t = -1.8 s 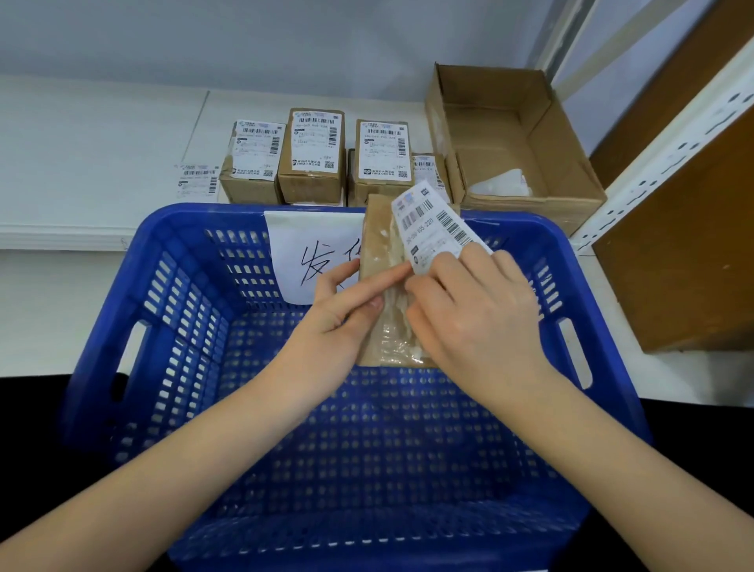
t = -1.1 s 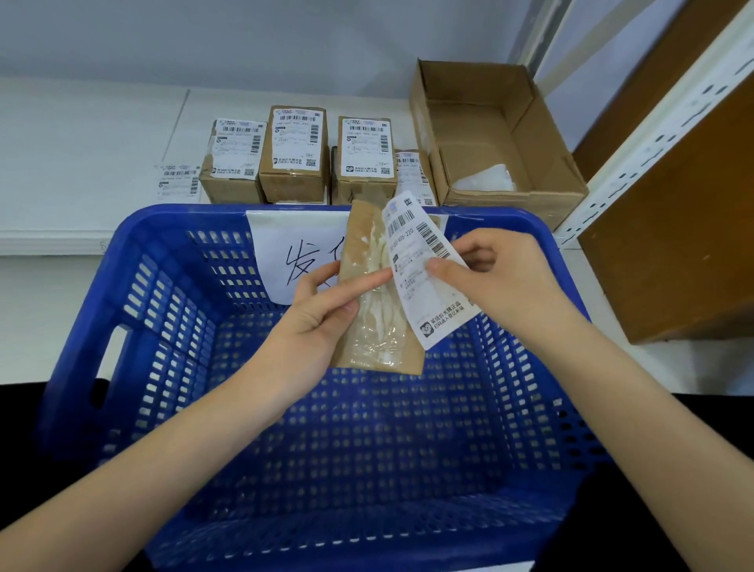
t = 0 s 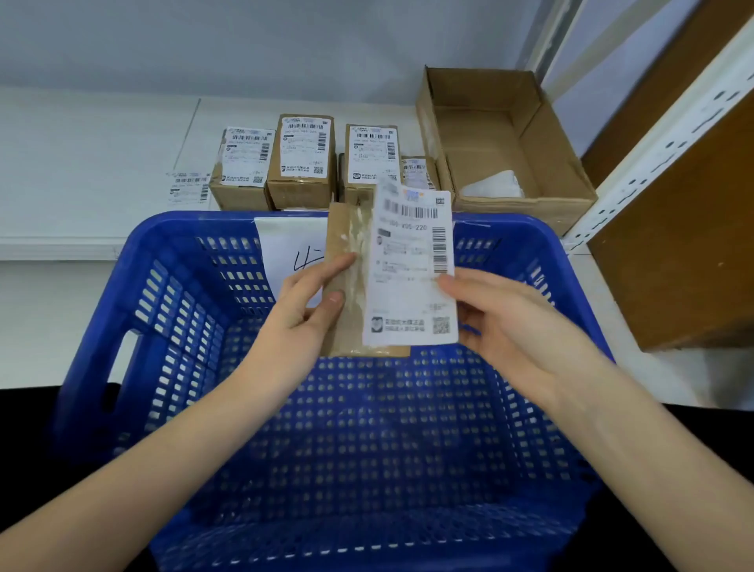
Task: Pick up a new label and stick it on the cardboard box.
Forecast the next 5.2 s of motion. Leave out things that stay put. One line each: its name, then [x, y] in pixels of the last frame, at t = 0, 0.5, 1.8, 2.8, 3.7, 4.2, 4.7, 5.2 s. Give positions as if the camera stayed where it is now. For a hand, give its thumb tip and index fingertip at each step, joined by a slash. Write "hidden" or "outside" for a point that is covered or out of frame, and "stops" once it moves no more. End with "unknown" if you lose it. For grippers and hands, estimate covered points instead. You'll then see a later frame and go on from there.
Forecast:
white shipping label: [411, 264] [387, 271] [377, 287] [392, 286] [417, 266] [427, 268] [391, 302] [411, 262]
small taped cardboard box: [365, 281] [374, 279] [370, 291] [376, 294] [375, 276] stops
left hand: [338, 287]/[363, 254] [342, 291]/[352, 254] [346, 284]/[346, 298] [358, 295]/[355, 299] [344, 299]/[356, 249] [344, 300]/[358, 254] [347, 299]/[354, 251] [339, 298]/[354, 252]
right hand: [437, 282]/[418, 276] [416, 289]/[398, 282] [409, 303]/[396, 295] [415, 304]/[402, 302] [440, 285]/[415, 279] [444, 288]/[423, 276] [398, 325]/[413, 336] [437, 290]/[414, 278]

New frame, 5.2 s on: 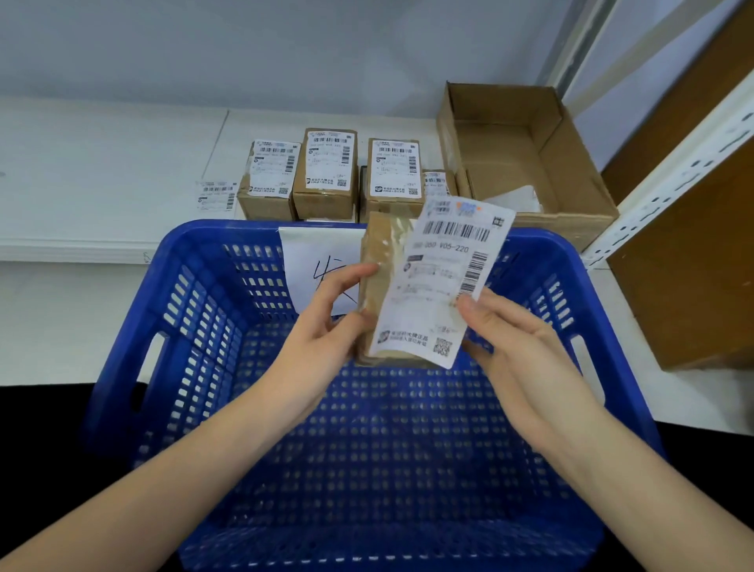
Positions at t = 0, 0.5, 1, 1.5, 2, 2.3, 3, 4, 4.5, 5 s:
white shipping label: [438, 280] [424, 289] [425, 290] [421, 296] [418, 295] [417, 295] [417, 291] [410, 270] [403, 264] [434, 303]
small taped cardboard box: [398, 289] [407, 294] [408, 298] [409, 300] [408, 299] [409, 298] [412, 296] [402, 272] [402, 266] [432, 303]
left hand: [363, 310]/[380, 266] [362, 321]/[383, 294] [369, 293]/[387, 303] [407, 324]/[382, 303] [386, 317]/[382, 299] [390, 321]/[381, 302] [393, 325]/[379, 299] [392, 303]/[374, 275] [382, 292]/[366, 267] [400, 330]/[399, 289]
right hand: [463, 308]/[440, 294] [447, 307]/[424, 301] [446, 307]/[426, 299] [439, 311]/[422, 307] [440, 311]/[424, 306] [438, 312]/[425, 307] [438, 308]/[433, 302] [394, 335]/[430, 270] [406, 339]/[427, 254] [451, 343]/[477, 219]

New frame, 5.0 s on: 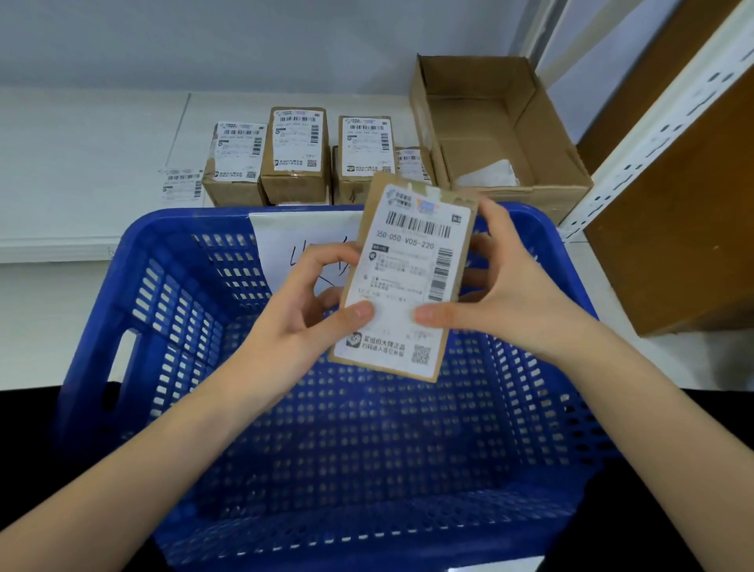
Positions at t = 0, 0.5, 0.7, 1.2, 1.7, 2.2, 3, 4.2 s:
white shipping label: [405, 280] [410, 309] [394, 289] [386, 269] [358, 308] [370, 306] [400, 262] [384, 273]
small taped cardboard box: [404, 280] [409, 306] [394, 289] [388, 270] [360, 306] [370, 304] [401, 258] [384, 270]
left hand: [371, 308]/[368, 267] [380, 328]/[381, 290] [367, 307]/[362, 271] [368, 284]/[341, 214] [374, 300]/[364, 243] [372, 304]/[344, 237] [364, 290]/[346, 238] [364, 297]/[345, 232]
right hand: [424, 318]/[447, 191] [464, 226]/[462, 245] [418, 277]/[431, 211] [417, 266]/[428, 225] [376, 306]/[394, 250] [390, 304]/[405, 251] [429, 257]/[429, 216] [405, 272]/[404, 227]

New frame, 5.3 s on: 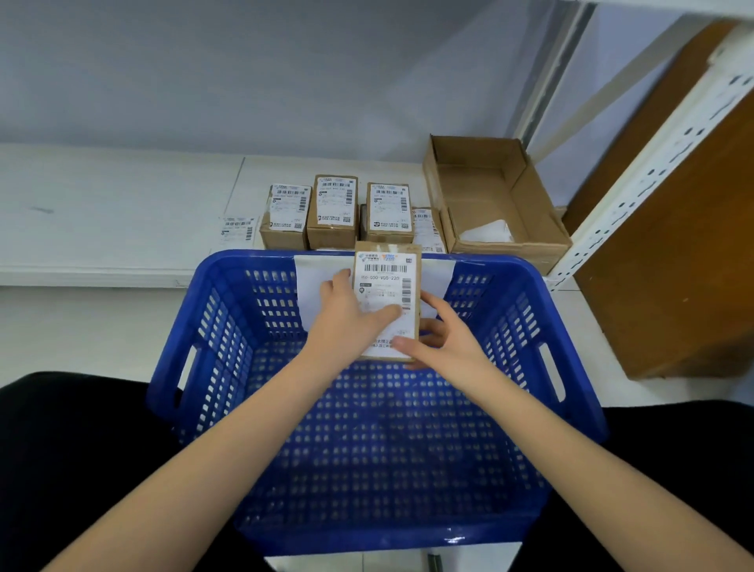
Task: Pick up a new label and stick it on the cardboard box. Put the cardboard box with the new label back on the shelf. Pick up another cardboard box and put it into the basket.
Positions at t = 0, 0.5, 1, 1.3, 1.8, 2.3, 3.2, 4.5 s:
white shipping label: [385, 301] [369, 286] [329, 222] [325, 193] [321, 190] [319, 201] [318, 323] [274, 354]
small taped cardboard box: [386, 301] [370, 290] [328, 225] [321, 194] [317, 192] [317, 204] [316, 325] [274, 356]
small labeled cardboard box: [389, 211] [389, 211] [389, 211] [387, 208] [388, 207] [394, 199] [371, 316] [313, 354]
left hand: [398, 306]/[359, 271] [401, 290]/[338, 262] [356, 225]/[288, 180] [348, 202]/[290, 150] [341, 198]/[288, 150] [343, 209]/[283, 159] [341, 326]/[285, 279] [290, 359]/[258, 334]
right hand: [392, 343]/[413, 287] [369, 326]/[393, 282] [378, 227]/[383, 211] [362, 221]/[383, 200] [360, 222]/[390, 196] [365, 218]/[397, 178] [335, 338]/[372, 290] [288, 371]/[318, 341]

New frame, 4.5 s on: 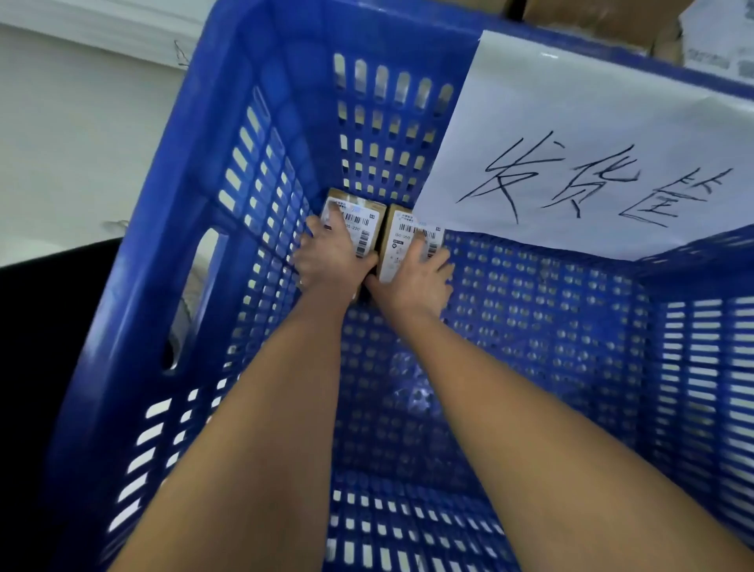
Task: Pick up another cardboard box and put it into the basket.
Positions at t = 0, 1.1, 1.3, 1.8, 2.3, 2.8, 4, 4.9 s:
white shipping label: [351, 239] [346, 241] [347, 247] [382, 307] stops
small taped cardboard box: [350, 242] [349, 244] [349, 256] [551, 512] stops
small labeled cardboard box: [410, 254] [402, 254] [404, 255] [404, 270] stops
labeled brown cardboard box: [601, 18] [601, 18] [601, 18] [601, 18] [601, 18] [601, 18] outside outside
cardboard box with overhanging label: [477, 5] [477, 5] [477, 5] [477, 5] [477, 5] [477, 5] outside outside
left hand: [374, 253]/[327, 197] [361, 276]/[337, 236] [360, 276]/[337, 236] [390, 274]/[374, 212] [464, 225]/[453, 112] outside outside outside
right hand: [368, 272]/[422, 233] [375, 312]/[381, 263] [373, 310]/[377, 267] [441, 296]/[452, 247] [558, 262]/[600, 171] outside outside outside

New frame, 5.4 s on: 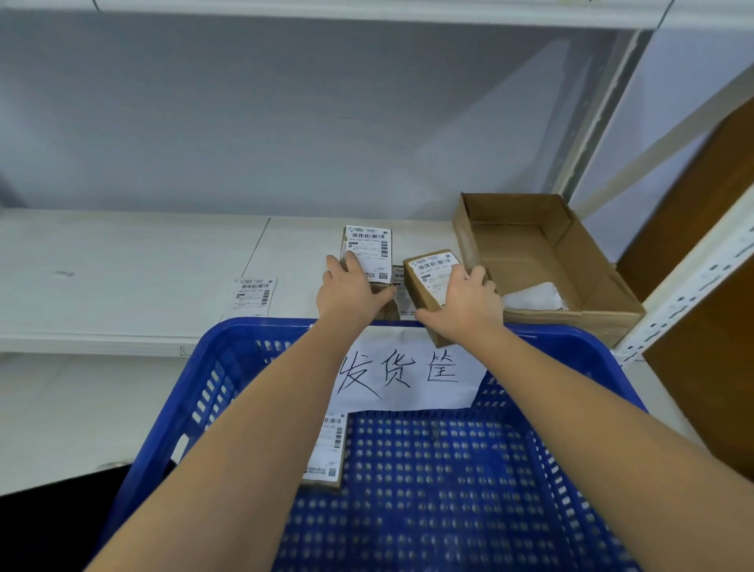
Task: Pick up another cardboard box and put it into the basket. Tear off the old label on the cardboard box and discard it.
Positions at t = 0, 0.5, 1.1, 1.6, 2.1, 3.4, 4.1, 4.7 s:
labeled brown cardboard box: [441, 292] [468, 348] [435, 432] [425, 439] [426, 451] [428, 455] [429, 447] [429, 457]
left hand: [393, 285]/[347, 252] [418, 348]/[420, 280] [391, 480]/[381, 343] [401, 491]/[376, 381] [394, 510]/[378, 403] [394, 520]/[378, 415] [413, 516]/[388, 408] [401, 501]/[392, 415]
right hand: [413, 309]/[454, 272] [465, 390]/[482, 308] [470, 500]/[432, 390] [409, 478]/[415, 427] [397, 493]/[414, 461] [398, 497]/[413, 485] [413, 484]/[426, 489] [396, 488]/[416, 504]

